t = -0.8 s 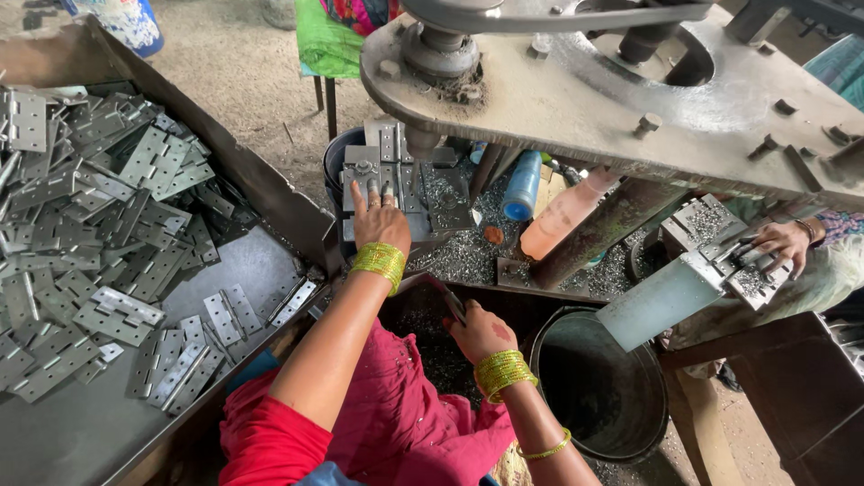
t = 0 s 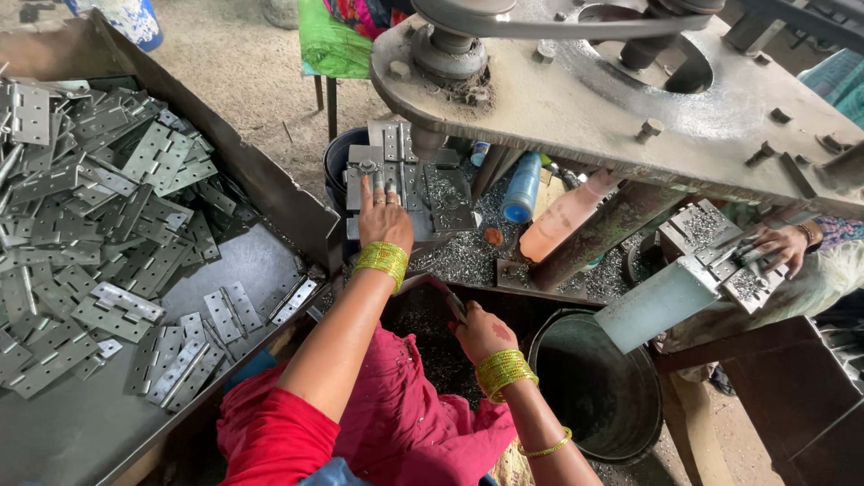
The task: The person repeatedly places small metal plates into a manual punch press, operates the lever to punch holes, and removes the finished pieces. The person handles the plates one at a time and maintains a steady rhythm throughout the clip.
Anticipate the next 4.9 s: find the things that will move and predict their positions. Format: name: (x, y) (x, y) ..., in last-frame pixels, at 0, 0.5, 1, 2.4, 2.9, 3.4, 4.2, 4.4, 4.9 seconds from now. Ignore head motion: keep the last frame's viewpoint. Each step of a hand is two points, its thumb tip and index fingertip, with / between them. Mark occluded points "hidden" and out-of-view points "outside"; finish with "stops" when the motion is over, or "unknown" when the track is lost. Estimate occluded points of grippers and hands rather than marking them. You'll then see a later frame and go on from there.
bent metal lever handle: (450, 300) (453, 307) (454, 306) (448, 272) (444, 274) (445, 289) stops
left hand: (398, 217)/(393, 205) (396, 218)/(391, 199) (396, 211)/(394, 204) (431, 221)/(426, 219) (409, 227)/(399, 213) (419, 228)/(397, 211) (422, 237)/(404, 216) (422, 226)/(403, 208) (407, 224)/(399, 211)
right hand: (453, 321)/(467, 312) (451, 327)/(468, 320) (455, 326)/(470, 323) (455, 267)/(464, 260) (446, 278)/(462, 263) (439, 308)/(461, 290) (443, 312)/(464, 292) stops

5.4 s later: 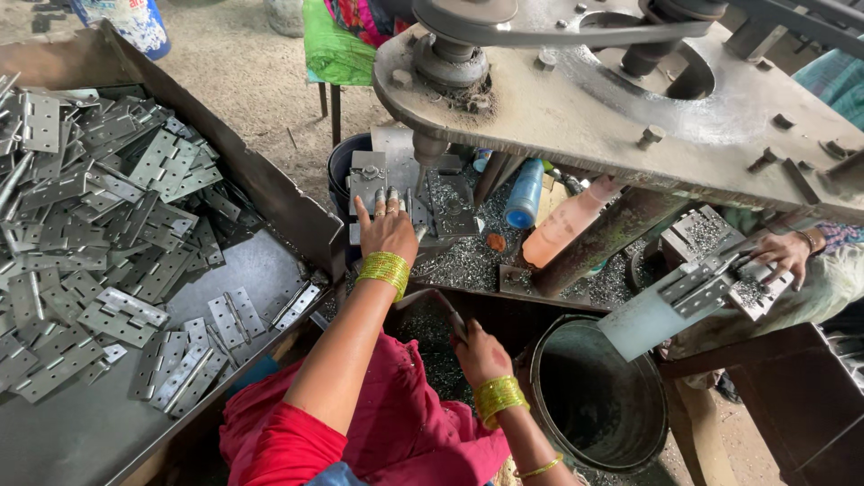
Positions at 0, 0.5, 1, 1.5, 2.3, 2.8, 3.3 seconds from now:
steel hinge plate: (409, 213) (410, 209) (409, 212) (407, 199) (397, 189) (397, 181) (397, 179)
left hand: (414, 227)/(401, 219) (409, 222)/(400, 208) (410, 231)/(395, 227) (411, 222)/(401, 218) (393, 224)/(392, 217) (402, 218)/(399, 203) (402, 207)/(398, 201)

